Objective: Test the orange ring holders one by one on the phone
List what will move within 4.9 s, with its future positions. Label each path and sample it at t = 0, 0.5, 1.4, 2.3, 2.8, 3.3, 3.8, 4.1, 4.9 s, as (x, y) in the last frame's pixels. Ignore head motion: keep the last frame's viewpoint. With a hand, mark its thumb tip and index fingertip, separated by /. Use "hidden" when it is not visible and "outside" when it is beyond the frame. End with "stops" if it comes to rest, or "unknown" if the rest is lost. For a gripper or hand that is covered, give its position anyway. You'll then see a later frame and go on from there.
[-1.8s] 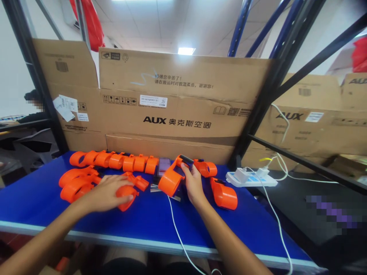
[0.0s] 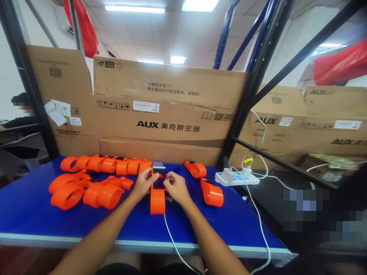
left hand: (159, 174)/(159, 169) (160, 176)/(162, 173) (152, 168)/(157, 176) unknown
right hand: (166, 181)/(166, 182) (166, 183)/(170, 187) (164, 177)/(164, 180) (187, 179)/(190, 166) (176, 179)/(180, 171) (179, 178)/(187, 171) (176, 183)/(182, 173) (176, 183)/(182, 172) (167, 178)/(167, 167)

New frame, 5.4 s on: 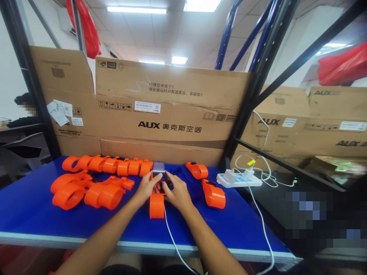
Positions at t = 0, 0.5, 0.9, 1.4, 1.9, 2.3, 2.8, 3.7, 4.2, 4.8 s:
orange ring holder: (157, 204) (156, 205) (156, 205) (156, 200) (159, 201) (159, 203) (156, 204) (156, 201) (154, 205) (148, 194)
left hand: (161, 174)/(160, 177) (162, 175)/(158, 178) (161, 173)/(159, 177) (159, 171)/(160, 175) (161, 173)/(163, 177) (163, 176)/(164, 180) (162, 176)/(162, 178) (161, 173)/(160, 176) (158, 170)/(161, 178) (144, 162)/(148, 169)
right hand: (165, 181)/(163, 171) (165, 181)/(162, 171) (165, 181)/(162, 170) (167, 182)/(163, 172) (166, 186)/(164, 172) (166, 187)/(163, 174) (166, 183)/(162, 176) (189, 168)/(183, 166) (164, 183)/(160, 174) (168, 186)/(166, 182)

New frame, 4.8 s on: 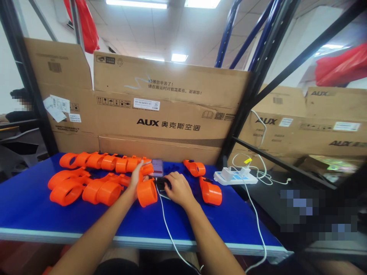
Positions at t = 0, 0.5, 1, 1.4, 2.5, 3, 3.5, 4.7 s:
orange ring holder: (147, 191) (151, 203) (152, 205) (147, 198) (144, 193) (145, 194) (146, 195) (144, 191)
left hand: (143, 160)/(147, 167) (155, 167)/(160, 176) (160, 171)/(162, 176) (154, 166)/(156, 173) (144, 161)/(144, 173) unknown
right hand: (166, 183)/(165, 180) (164, 177)/(162, 171) (165, 174)/(163, 175) (168, 172)/(167, 173) (166, 197)/(165, 195) (168, 195)/(167, 195) (165, 188)/(163, 188) (148, 199)/(148, 179)

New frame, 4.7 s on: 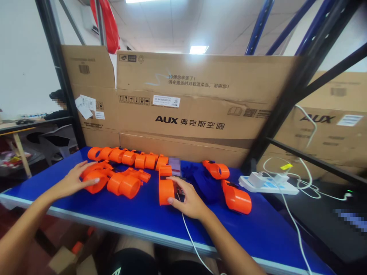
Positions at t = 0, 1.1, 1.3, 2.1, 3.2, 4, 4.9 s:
orange ring holder: (166, 190) (129, 188) (127, 187) (122, 185) stops
orange ring holder: (94, 180) (78, 161) (105, 171) (165, 192) (187, 191) (176, 195) (179, 195)
orange ring holder: (92, 170) (73, 149) (95, 160) (148, 188) (135, 184) stops
left hand: (98, 175)/(95, 162) (84, 156)/(80, 147) unknown
right hand: (169, 198)/(167, 178) (130, 194)/(133, 177) (133, 196)/(132, 179) (174, 173)/(171, 169) (188, 170)/(183, 169) (184, 177)/(182, 180) (185, 177)/(188, 186)

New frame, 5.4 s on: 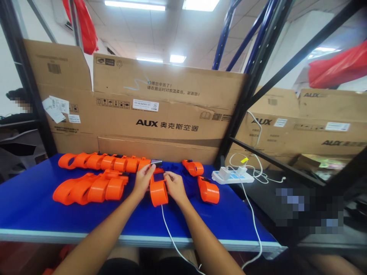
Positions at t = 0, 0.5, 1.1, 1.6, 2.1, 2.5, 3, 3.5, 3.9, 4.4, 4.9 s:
orange ring holder: (159, 192) (149, 182) (149, 187) (150, 189) (152, 192) (156, 197) stops
left hand: (155, 165)/(156, 165) (144, 160)/(151, 166) (147, 160)/(153, 165) (150, 162)/(152, 166) (153, 164)/(153, 168) (159, 169)/(158, 168) (162, 171)/(159, 173) (161, 171)/(159, 173) (158, 169)/(157, 172) (160, 169)/(159, 172) (161, 172)/(158, 175)
right hand: (164, 173)/(162, 176) (169, 173)/(166, 167) (183, 171)/(181, 168) (174, 176)/(180, 167) (176, 177)/(179, 166) (164, 176)/(165, 166) (165, 178)/(162, 167) (165, 177)/(162, 166) (165, 178)/(161, 167) (165, 179)/(162, 168) (164, 182)/(161, 170)

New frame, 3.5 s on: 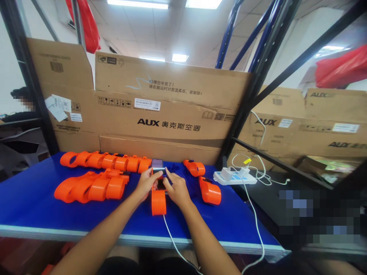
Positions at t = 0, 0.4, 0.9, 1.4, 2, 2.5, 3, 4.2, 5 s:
right hand: (166, 177)/(163, 167) (166, 179)/(162, 167) (166, 179)/(163, 168) (165, 182)/(162, 170) (165, 181)/(161, 171) (164, 179)/(162, 170) (165, 179)/(162, 171) (164, 179)/(160, 172) (169, 175)/(167, 181)

